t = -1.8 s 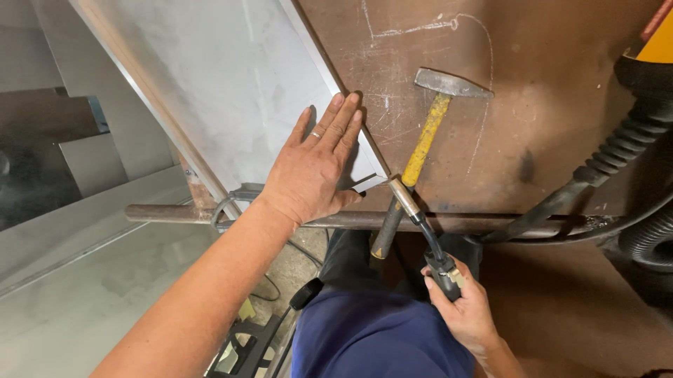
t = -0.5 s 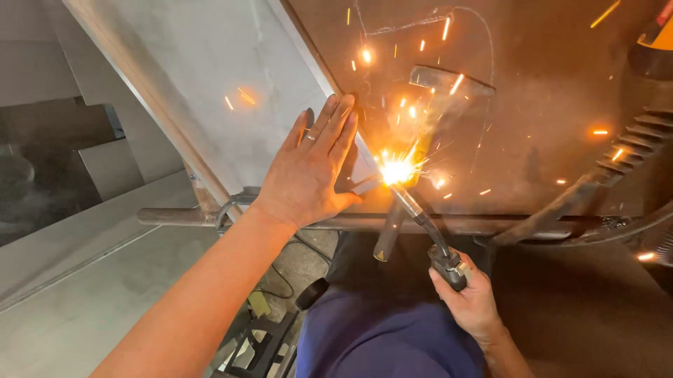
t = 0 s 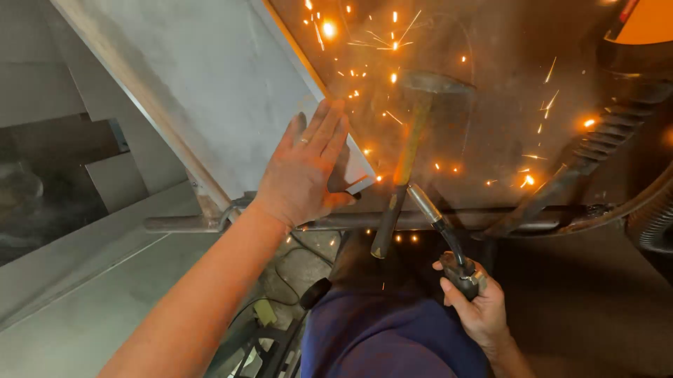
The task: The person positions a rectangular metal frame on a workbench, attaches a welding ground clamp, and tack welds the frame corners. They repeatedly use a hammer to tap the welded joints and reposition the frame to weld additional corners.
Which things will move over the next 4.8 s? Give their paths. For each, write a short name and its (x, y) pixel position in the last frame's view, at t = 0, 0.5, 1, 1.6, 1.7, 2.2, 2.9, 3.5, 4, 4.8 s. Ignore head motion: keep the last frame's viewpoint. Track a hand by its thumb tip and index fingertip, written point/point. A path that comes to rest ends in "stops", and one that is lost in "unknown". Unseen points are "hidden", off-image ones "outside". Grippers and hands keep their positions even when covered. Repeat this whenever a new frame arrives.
rectangular metal tray frame: (195, 79) (171, 67) (180, 51) (188, 61) (186, 61) (199, 62) (196, 55) (198, 75) (204, 78) (200, 34)
yellow-handled hammer: (408, 155) (408, 155) (408, 155) (408, 155) (408, 155) (406, 145) (379, 250) (367, 235) (353, 213) (442, 201)
welding torch: (457, 268) (446, 276) (451, 277) (500, 99) (510, 97) (507, 125) stops
left hand: (349, 204)/(343, 117) (342, 206)/(340, 117) (345, 203)/(340, 110) (347, 209)/(337, 113) (344, 206)/(334, 112) (349, 204)/(338, 110) (347, 204)/(342, 108) (350, 200)/(345, 108) (348, 197)/(340, 102) (347, 199)/(342, 102)
right hand: (445, 282)/(447, 258) (428, 285)/(432, 271) (431, 304)/(441, 279) (496, 114)/(520, 88) (498, 110)/(524, 92) (382, 185)/(414, 186) (373, 281)/(396, 265) (348, 247)/(346, 230) (346, 234)/(339, 215) (435, 231)/(450, 198)

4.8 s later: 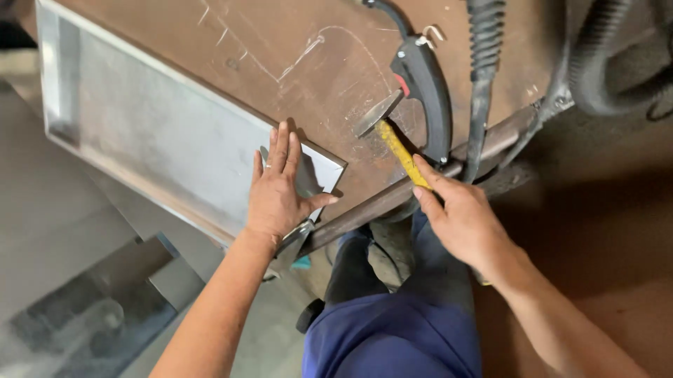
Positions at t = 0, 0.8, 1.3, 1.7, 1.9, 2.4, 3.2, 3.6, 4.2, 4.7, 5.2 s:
rectangular metal tray frame: (173, 131) (171, 133) (173, 139) (165, 175) (165, 175) (165, 175) (159, 185) (185, 164) (165, 242) (195, 229) (218, 198)
yellow-handled hammer: (410, 168) (413, 216) (402, 219) (373, 289) (343, 323) (222, 220) (204, 206) (214, 188) (301, 311) (293, 314) (290, 305)
welding torch: (423, 79) (423, 79) (423, 79) (423, 79) (423, 79) (423, 79) (413, 174) (408, 154) (412, 147) (414, 142) (414, 142)
left hand: (334, 205)/(290, 129) (329, 200)/(291, 134) (331, 203)/(289, 135) (287, 226)/(270, 183) (267, 305)/(261, 283) (212, 249)/(217, 236) (221, 263)/(216, 249) (206, 218)/(200, 197) (228, 309)/(231, 303) (234, 269)/(236, 266) (255, 251)/(244, 243)
right hand: (415, 196)/(414, 162) (417, 242)/(421, 213) (392, 247)/(405, 235) (351, 312)/(360, 305) (312, 349)/(320, 338) (272, 268)/(286, 257) (405, 176)/(434, 168) (403, 177)/(432, 177) (244, 348)/(254, 340) (257, 342)/(270, 337) (265, 343)/(290, 328)

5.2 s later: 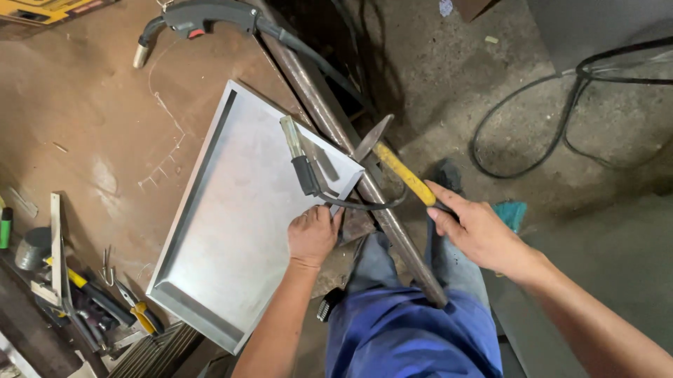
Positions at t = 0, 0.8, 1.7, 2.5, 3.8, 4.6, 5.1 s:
rectangular metal tray frame: (250, 215) (244, 215) (244, 209) (222, 223) (261, 216) (249, 190) (256, 180)
yellow-handled hammer: (412, 184) (397, 185) (416, 230) (261, 247) stops
welding torch: (205, 15) (205, 15) (205, 15) (197, 20) (464, 261) (452, 263) (444, 266)
left hand: (340, 211)/(324, 218) (339, 209)/(324, 214) (336, 209)/(321, 212) (333, 216)/(316, 225) (323, 236)/(317, 221) (427, 267)/(337, 207) (431, 260)/(334, 209)
right hand: (432, 215)/(427, 183) (408, 218)/(411, 181) (412, 252)/(418, 231) (213, 35)/(197, 9) (461, 276)/(446, 264) (439, 279)/(434, 276) (432, 280)/(434, 280)

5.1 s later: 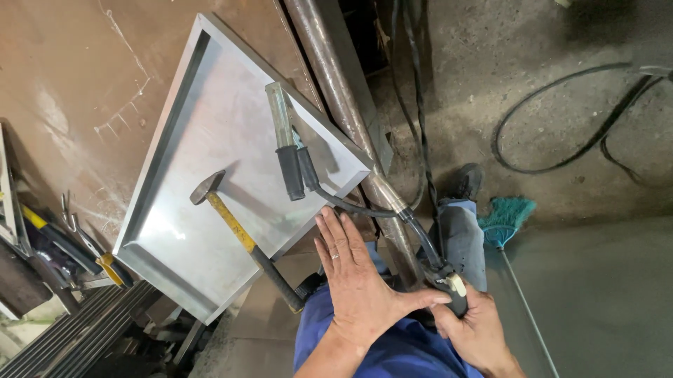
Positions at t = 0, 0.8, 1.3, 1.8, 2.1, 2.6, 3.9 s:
rectangular metal tray frame: (237, 173) (240, 167) (241, 165) (240, 166) (241, 167) (243, 168) (235, 214)
welding torch: (450, 289) (447, 285) (447, 285) (447, 284) (449, 285) (450, 288) (487, 286)
left hand: (443, 298)/(336, 215) (440, 294)/(336, 214) (441, 294)/(337, 213) (444, 296)/(364, 213) (440, 293)/(346, 215) (443, 294)/(343, 214) (319, 273)/(291, 260)
right hand: (434, 302)/(436, 302) (431, 300)/(432, 294) (431, 301)/(433, 295) (432, 299)/(431, 286) (434, 300)/(437, 291) (433, 301)/(435, 298) (484, 291)/(465, 286)

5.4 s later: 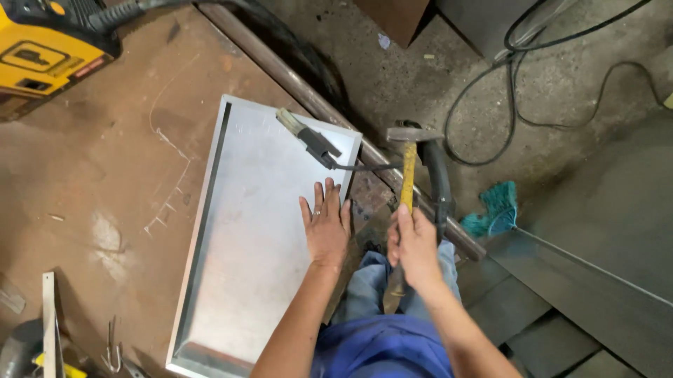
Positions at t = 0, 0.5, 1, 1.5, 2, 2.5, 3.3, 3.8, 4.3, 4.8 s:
rectangular metal tray frame: (263, 247) (263, 245) (268, 236) (275, 201) (269, 196) (248, 246) (250, 253) (230, 246) (204, 214) (200, 202)
yellow-handled hammer: (406, 200) (400, 195) (424, 167) (422, 125) (414, 129) (388, 216) (319, 234) (280, 187) (384, 190) (380, 253)
left hand: (347, 203)/(335, 186) (350, 207)/(340, 189) (347, 202)/(335, 184) (343, 205)/(331, 188) (338, 191)/(325, 173) (325, 197)/(318, 182) outside/(246, 371) (320, 368)/(291, 365) (353, 245)/(334, 260) (343, 215)/(314, 184)
right hand: (395, 210)/(389, 218) (387, 199)/(383, 216) (419, 180)/(419, 193) (435, 141)/(423, 122) (431, 141)/(418, 120) (392, 235)/(392, 218) (316, 258)/(338, 250) (286, 212)/(298, 195) (376, 208)/(380, 207) (372, 253)/(370, 257)

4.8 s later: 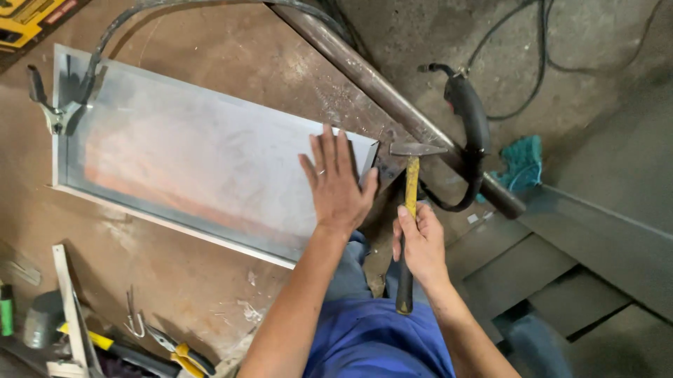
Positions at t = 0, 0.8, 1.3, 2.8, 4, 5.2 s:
rectangular metal tray frame: (210, 158) (216, 156) (217, 139) (201, 151) (199, 138) (202, 139)
yellow-handled hammer: (410, 210) (400, 205) (450, 127) (288, 162) stops
welding torch: (467, 110) (467, 110) (467, 110) (490, 114) (458, 199) (459, 196)
left hand: (369, 170)/(336, 135) (373, 168)/(348, 128) (377, 156)/(352, 124) (375, 145)/(340, 103) (389, 151)/(340, 115) (388, 151)/(341, 115)
right hand: (402, 210)/(400, 215) (393, 207)/(395, 211) (448, 134)/(441, 107) (487, 121)/(476, 114) (450, 209)/(449, 178) (450, 208)/(447, 175)

